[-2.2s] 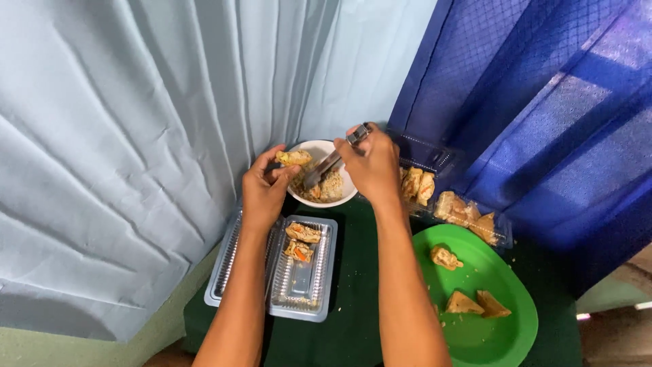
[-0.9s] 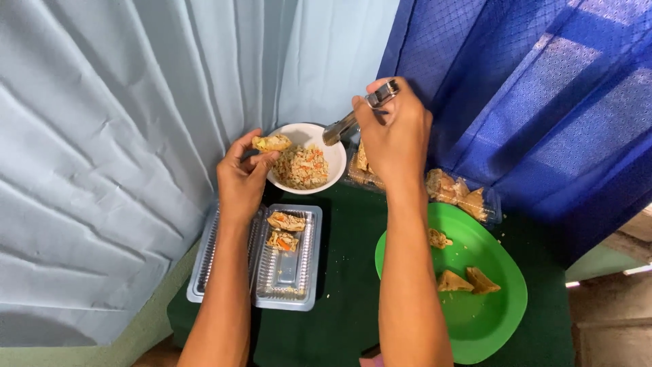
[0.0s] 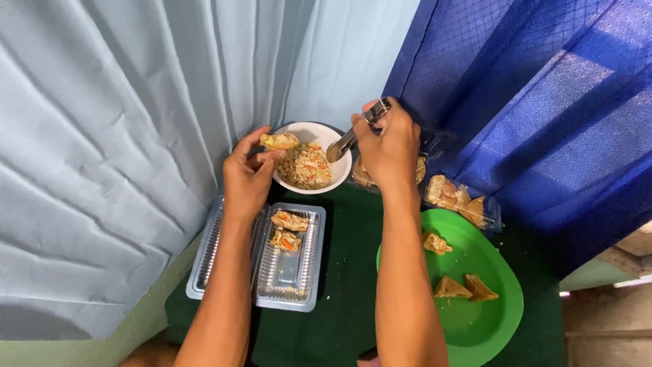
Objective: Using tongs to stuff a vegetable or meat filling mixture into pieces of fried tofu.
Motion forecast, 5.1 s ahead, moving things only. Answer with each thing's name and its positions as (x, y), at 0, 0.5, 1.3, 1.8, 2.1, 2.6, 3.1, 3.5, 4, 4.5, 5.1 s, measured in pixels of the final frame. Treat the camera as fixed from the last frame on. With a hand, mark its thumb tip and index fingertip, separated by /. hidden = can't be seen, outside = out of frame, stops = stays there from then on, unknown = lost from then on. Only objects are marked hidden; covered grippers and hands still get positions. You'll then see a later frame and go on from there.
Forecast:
metal tongs: (356, 133) (352, 129) (345, 132) (350, 129) (357, 126) (345, 122) (359, 92) (321, 143) (369, 107) (391, 82) (353, 128)
fried tofu piece: (279, 142) (284, 141) (282, 141) (284, 140) (283, 141) (272, 137) (256, 131) (268, 133) stops
left hand: (285, 152)/(269, 127) (289, 154)/(274, 128) (288, 152)/(272, 126) (287, 154)/(274, 128) (283, 156)/(274, 127) (269, 155)/(265, 125) (257, 147)/(246, 121) (268, 146)/(258, 121) (274, 148)/(258, 123) (270, 154)/(260, 124) (275, 149)/(262, 122)
right hand: (356, 118)/(363, 112) (355, 113)/(366, 110) (355, 110)/(365, 109) (360, 110)/(368, 108) (366, 108)/(372, 106) (355, 104)/(371, 105) (392, 74)/(407, 82) (334, 118)/(342, 114) (388, 85)/(403, 89) (412, 73)/(425, 73) (356, 115)/(366, 110)

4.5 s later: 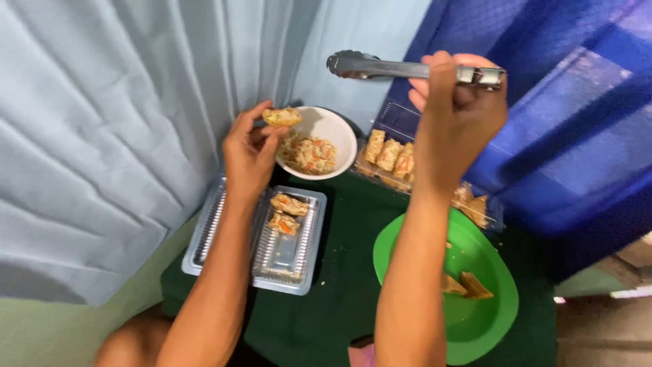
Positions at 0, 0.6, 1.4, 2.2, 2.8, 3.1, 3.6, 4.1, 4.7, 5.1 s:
metal tongs: (413, 70) (365, 117) (387, 91) (335, 124) (395, 95) (418, 85) (408, 90) (359, 108) (370, 105) (355, 99)
fried tofu piece: (282, 117) (284, 116) (279, 119) (283, 116) (282, 118) (283, 119) (285, 120) (282, 120) (285, 126) (292, 129)
left hand: (280, 137)/(272, 106) (285, 132)/(273, 103) (277, 135)/(268, 105) (285, 131)/(271, 104) (286, 132)/(272, 105) (286, 133)/(273, 106) (289, 133)/(276, 108) (288, 132)/(274, 110) (286, 138)/(275, 110) (293, 142)/(282, 112)
right hand: (435, 63)/(448, 63) (369, 103)/(380, 99) (394, 77)/(411, 81) (336, 107)/(346, 103) (406, 82)/(418, 81) (427, 65)/(445, 69) (424, 68)/(438, 72) (366, 95)/(376, 92) (378, 90)/(391, 87) (366, 86)/(381, 78)

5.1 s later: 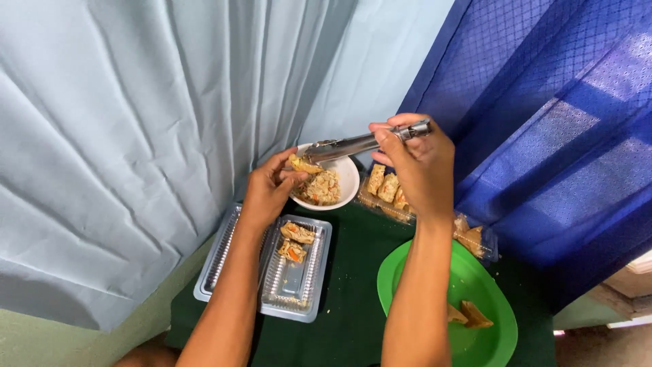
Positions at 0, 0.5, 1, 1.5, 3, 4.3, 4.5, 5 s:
metal tongs: (367, 142) (413, 128) (377, 159) (373, 160) (378, 145) (371, 152) (370, 149) (395, 162)
right hand: (377, 131)/(389, 125) (442, 119)/(450, 121) (390, 142)/(399, 142) (382, 145)/(391, 147) (397, 133)/(406, 125) (400, 136)/(403, 141) (400, 131)/(405, 140) (408, 145)/(419, 146)

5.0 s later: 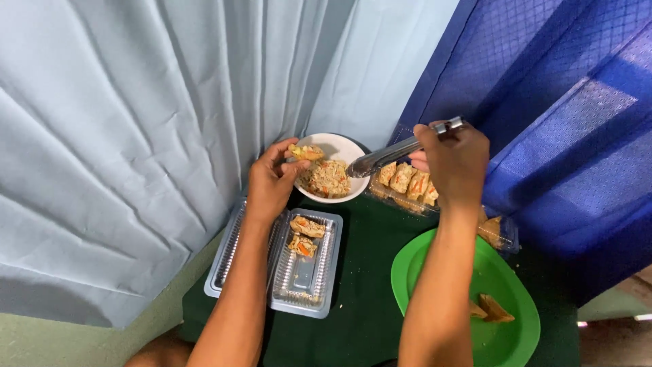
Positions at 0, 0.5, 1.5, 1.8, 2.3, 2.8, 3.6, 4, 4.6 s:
metal tongs: (403, 148) (392, 150) (385, 140) (362, 141) (369, 141) (376, 127) (381, 133) (396, 125) (361, 144)
right hand: (417, 129)/(429, 130) (403, 132)/(412, 134) (398, 123)/(409, 125) (373, 127)/(382, 123) (378, 128)/(387, 125) (397, 110)/(409, 105) (403, 114)/(410, 113) (419, 109)/(429, 110) (367, 133)/(377, 126)

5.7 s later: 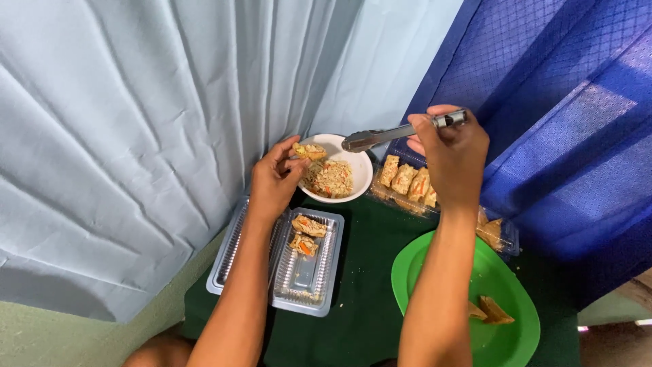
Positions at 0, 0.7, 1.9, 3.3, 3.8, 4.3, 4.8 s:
metal tongs: (403, 131) (366, 146) (393, 128) (393, 135) (405, 137) (388, 154) (376, 138)
fried tofu piece: (308, 152) (311, 153) (324, 156) (324, 159) (318, 152) (316, 151) (310, 149)
left hand: (310, 165)/(300, 138) (311, 165)/(300, 138) (321, 172)/(311, 142) (322, 172)/(313, 143) (318, 167)/(308, 138) (315, 165)/(304, 138) (309, 162)/(296, 136)
right hand: (413, 121)/(426, 118) (376, 133)/(384, 129) (427, 112)/(433, 110) (432, 118)/(432, 118) (433, 119)/(438, 122) (401, 133)/(413, 135) (386, 124)/(397, 125)

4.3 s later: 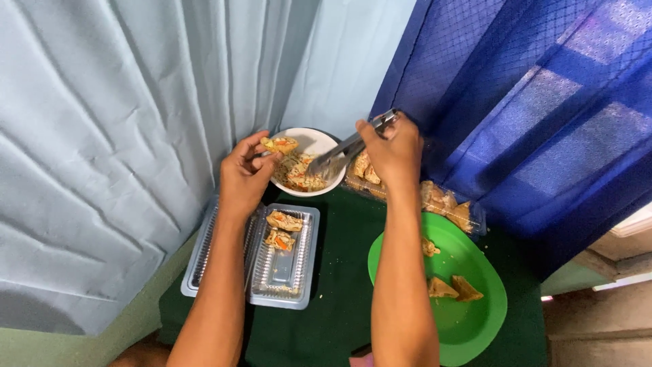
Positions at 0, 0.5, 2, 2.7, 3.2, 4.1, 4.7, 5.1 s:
metal tongs: (350, 144) (337, 129) (343, 135) (341, 135) (362, 120) (346, 129) (352, 120) (352, 122)
fried tofu piece: (279, 145) (273, 144) (278, 147) (279, 149) (281, 155) (287, 161) (285, 157) (283, 157)
left hand: (279, 159)/(266, 133) (273, 157)/(258, 131) (278, 161)/(264, 134) (280, 162)/(267, 136) (276, 170)/(270, 138) stops
right hand: (361, 123)/(374, 124) (346, 114)/(357, 115) (351, 121)/(358, 127) (352, 119)/(360, 120) (375, 106)/(386, 101) (360, 115)/(370, 100) (370, 100)/(382, 92) (368, 104)/(381, 96)

